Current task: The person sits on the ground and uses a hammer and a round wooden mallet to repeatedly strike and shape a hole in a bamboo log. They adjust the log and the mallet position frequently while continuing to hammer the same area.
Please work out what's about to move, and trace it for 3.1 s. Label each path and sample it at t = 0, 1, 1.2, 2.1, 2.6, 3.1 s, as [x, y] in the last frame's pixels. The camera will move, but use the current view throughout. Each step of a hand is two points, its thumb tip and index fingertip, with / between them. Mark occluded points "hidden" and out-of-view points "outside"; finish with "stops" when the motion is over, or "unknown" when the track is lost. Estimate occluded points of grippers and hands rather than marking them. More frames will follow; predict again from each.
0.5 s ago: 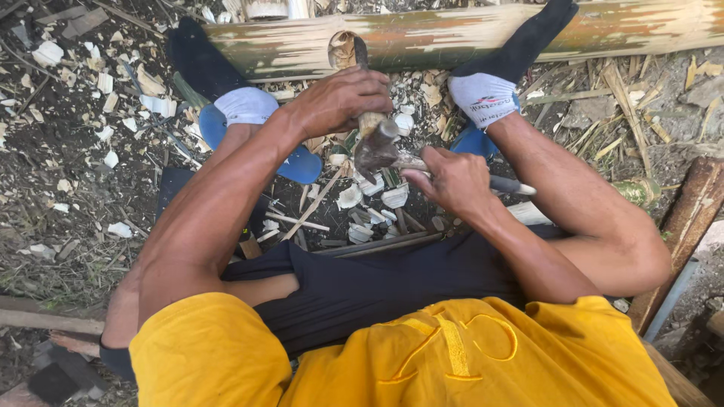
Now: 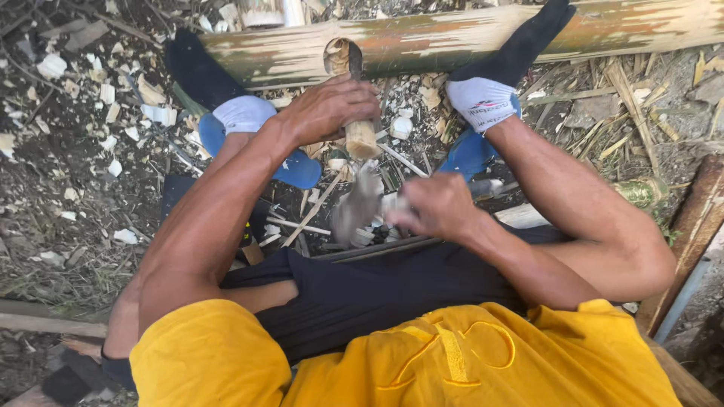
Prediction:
claw hammer: [390, 207] [388, 129] [390, 159] [405, 153] [396, 193] [414, 148]
chisel with round wooden handle: [359, 109] [346, 89] [353, 98] [358, 88] [358, 94] [351, 66]
left hand: [344, 128]/[378, 112] [339, 94]/[357, 85] [362, 122]/[362, 123] [353, 98]/[381, 105] [346, 103]/[379, 101] [358, 81]/[371, 57]
right hand: [389, 211]/[416, 194] [385, 148]/[407, 143] [394, 173]/[417, 165] [400, 175]/[429, 171] [388, 201]/[421, 186] [395, 154]/[415, 135]

